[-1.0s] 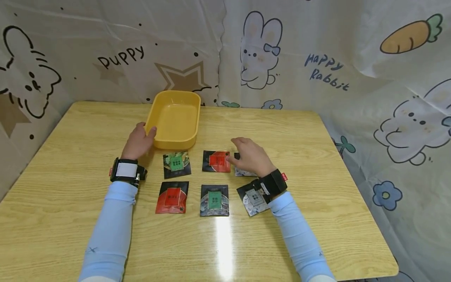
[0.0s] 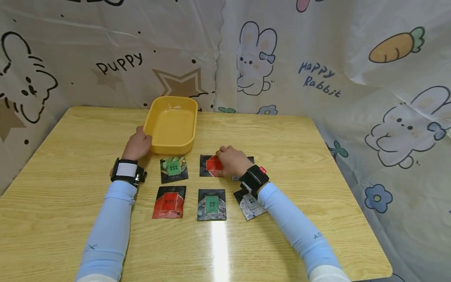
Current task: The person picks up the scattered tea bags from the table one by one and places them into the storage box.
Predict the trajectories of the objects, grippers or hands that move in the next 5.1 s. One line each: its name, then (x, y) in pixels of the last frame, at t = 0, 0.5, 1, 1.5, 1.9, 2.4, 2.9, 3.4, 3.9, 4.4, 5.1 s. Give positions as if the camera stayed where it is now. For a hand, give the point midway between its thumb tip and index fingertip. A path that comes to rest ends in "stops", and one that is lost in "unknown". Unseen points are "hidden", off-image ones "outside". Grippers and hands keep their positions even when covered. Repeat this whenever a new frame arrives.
red and black tea bag: (213, 166) (214, 168) (211, 151) (215, 133) (217, 131) (215, 129) (207, 127) (192, 122) (184, 124) (180, 126) (177, 128)
right hand: (212, 164) (211, 165) (207, 148) (215, 131) (218, 130) (217, 130) (209, 127) (196, 123) (188, 125) (183, 127) (179, 127)

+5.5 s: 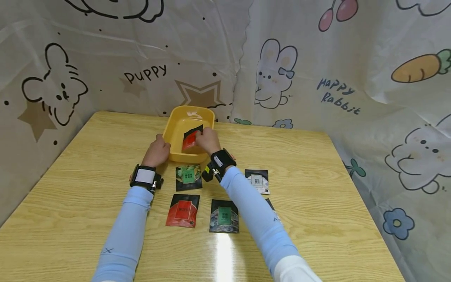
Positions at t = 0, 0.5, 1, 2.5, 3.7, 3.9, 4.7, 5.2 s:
red and black tea bag: (192, 138) (184, 146) stops
white and black tea bag: (257, 182) (257, 182) (257, 182) (260, 181) (263, 161) (264, 155) (249, 146) (236, 143)
right hand: (195, 137) (200, 136) (232, 135) (258, 175) (256, 160) (258, 154) (246, 143) (234, 140)

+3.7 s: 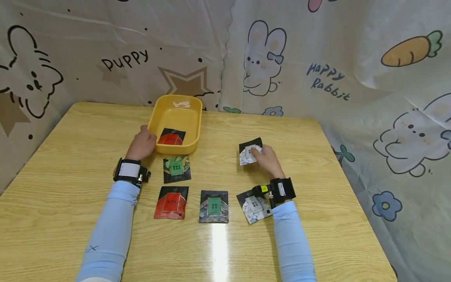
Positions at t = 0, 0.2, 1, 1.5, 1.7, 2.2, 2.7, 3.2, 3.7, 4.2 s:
white and black tea bag: (250, 152) (250, 146) (234, 136) (222, 133) (220, 132) (211, 131) (201, 128) (194, 126) (189, 125) (182, 123)
right hand: (246, 151) (247, 144) (234, 134) (222, 131) (220, 130) (211, 128) (202, 125) (197, 125) (193, 124) (187, 123)

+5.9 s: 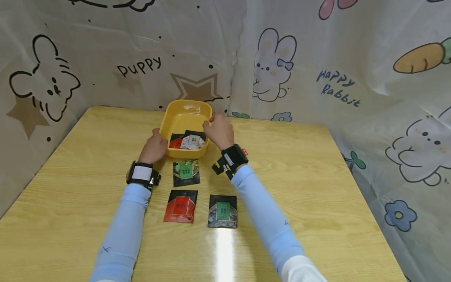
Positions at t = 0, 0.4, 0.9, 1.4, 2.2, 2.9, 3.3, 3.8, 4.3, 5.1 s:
white and black tea bag: (267, 208) (267, 208) (267, 208) (260, 203) (265, 188) (269, 168) (265, 160) (255, 151) (249, 148) (238, 141)
right hand: (204, 124) (241, 139) (258, 175) (257, 204) (259, 184) (265, 166) (263, 157) (255, 151) (251, 148) (242, 142)

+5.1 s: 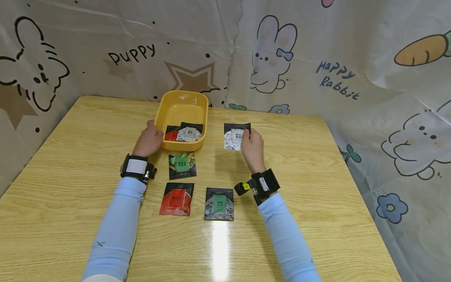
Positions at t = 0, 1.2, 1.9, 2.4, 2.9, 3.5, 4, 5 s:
white and black tea bag: (237, 136) (217, 129) (209, 127) (203, 125) (193, 122) (186, 119) (181, 120) (182, 133)
right hand: (240, 136) (220, 128) (211, 124) (207, 124) (198, 121) (190, 119) (185, 119) (192, 122)

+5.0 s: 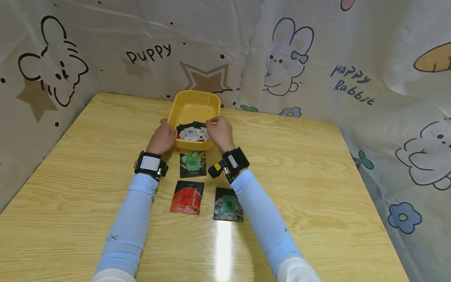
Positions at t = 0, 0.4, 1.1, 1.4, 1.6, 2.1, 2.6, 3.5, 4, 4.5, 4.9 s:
gray tea bag with green label: (228, 204) (228, 204) (228, 204) (230, 202) (230, 198) (228, 184) (235, 160) (231, 143) (228, 138) (227, 133) (222, 130)
right hand: (204, 122) (222, 137) (225, 190) (227, 196) (228, 195) (227, 179) (236, 157) (234, 142) (232, 138) (230, 133) (225, 130)

